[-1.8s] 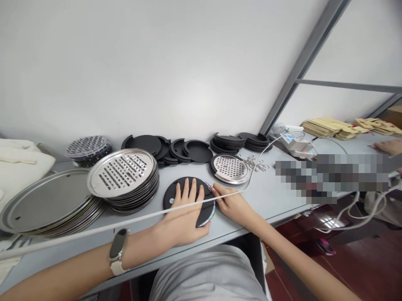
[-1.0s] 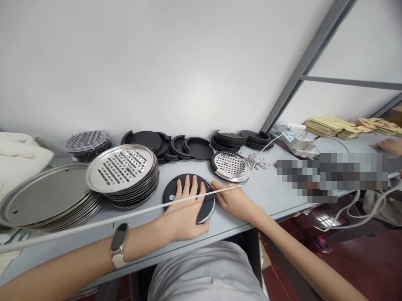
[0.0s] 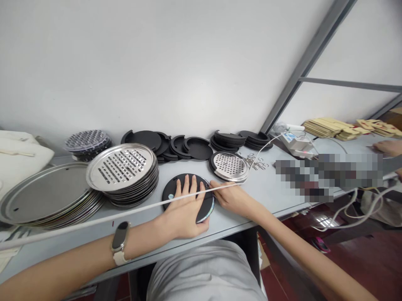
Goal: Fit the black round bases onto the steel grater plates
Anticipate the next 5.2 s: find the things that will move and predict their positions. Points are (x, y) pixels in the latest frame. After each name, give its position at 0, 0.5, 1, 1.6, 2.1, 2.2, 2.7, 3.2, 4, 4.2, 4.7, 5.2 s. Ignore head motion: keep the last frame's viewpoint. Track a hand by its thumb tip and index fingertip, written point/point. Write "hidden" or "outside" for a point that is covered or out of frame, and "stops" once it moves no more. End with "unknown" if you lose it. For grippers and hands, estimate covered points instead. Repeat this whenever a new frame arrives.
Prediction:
small metal wire clip: (210, 185) (210, 185) (211, 186) (212, 188) (224, 180) (227, 189) (209, 182) stops
left hand: (206, 219)/(204, 185) (207, 220)/(204, 185) (208, 219)/(203, 185) (208, 218)/(203, 184) (207, 213)/(202, 181) stops
right hand: (215, 191)/(214, 194) (216, 191)/(214, 193) (216, 192)/(214, 193) (214, 190)/(217, 198) (228, 184)/(225, 187) (227, 191)/(222, 194) (211, 182)/(217, 190) (210, 182)/(216, 191) (211, 184)/(214, 192) (210, 183)/(214, 192) (211, 185)/(212, 191) (212, 187)/(212, 190)

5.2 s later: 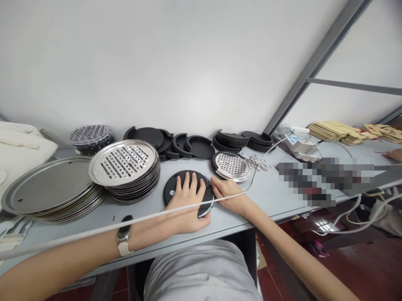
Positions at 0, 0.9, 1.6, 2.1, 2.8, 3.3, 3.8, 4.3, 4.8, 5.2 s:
left hand: (207, 212)/(204, 181) (206, 213)/(204, 180) (207, 212)/(211, 180) stops

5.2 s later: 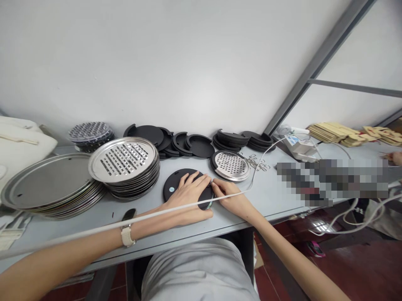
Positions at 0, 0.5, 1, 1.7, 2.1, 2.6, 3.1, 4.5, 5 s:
black round base with blue sticker: (188, 191) (188, 191) (189, 191) (189, 192) (190, 192) (183, 184) (184, 187) (189, 194) (189, 195)
left hand: (206, 210)/(213, 178) (207, 211)/(213, 180) (207, 210)/(215, 180) (208, 212)/(216, 181) (208, 213)/(216, 181) (204, 198)/(206, 173) (203, 204)/(207, 176) (208, 215)/(214, 184) (207, 215)/(215, 184)
right hand: (212, 184)/(215, 193) (212, 186)/(216, 194) (213, 188)/(219, 195) (214, 188)/(220, 196) (214, 189)/(217, 196) (214, 196)/(220, 203) (217, 183)/(220, 191) (214, 189)/(216, 197) (214, 190)/(214, 196)

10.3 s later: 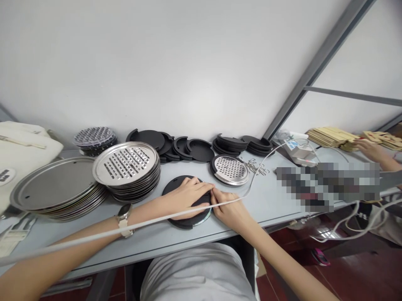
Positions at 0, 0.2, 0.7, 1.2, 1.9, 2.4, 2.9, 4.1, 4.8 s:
small metal wire clip: (211, 191) (211, 191) (210, 190) (213, 185) (212, 186) (213, 187) (213, 187) (213, 187) (216, 202)
left hand: (209, 206)/(217, 189) (208, 201)/(217, 190) (209, 194)/(216, 190) (206, 235)/(215, 185) (207, 233)/(218, 179) (208, 231)/(217, 178) (207, 232)/(217, 181) (207, 232)/(210, 181) (206, 226)/(209, 180)
right hand: (213, 195)/(211, 195) (213, 196)/(210, 193) (214, 193)/(211, 191) (216, 190)/(213, 191) (216, 189)/(211, 189) (216, 189)/(213, 192) (216, 191)/(214, 192) (217, 193)/(219, 200) (221, 206)/(222, 213)

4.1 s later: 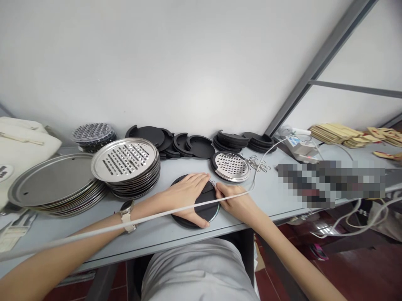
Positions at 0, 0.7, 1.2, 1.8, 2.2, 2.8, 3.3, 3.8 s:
small metal wire clip: (214, 184) (217, 198) (221, 188) (214, 185) (209, 183) stops
left hand: (207, 229)/(211, 178) (206, 223)/(210, 177) (211, 225)/(223, 200) (218, 237)/(225, 209) (217, 232)/(219, 206) (212, 220)/(214, 197) (211, 216)/(209, 192) (212, 216)/(209, 192)
right hand: (218, 189)/(219, 196) (221, 203)/(222, 210) (225, 189)/(226, 196) (217, 185)/(222, 192) (213, 185)/(219, 193) (213, 188)/(219, 195) (214, 190)/(213, 194) (214, 190)/(214, 195)

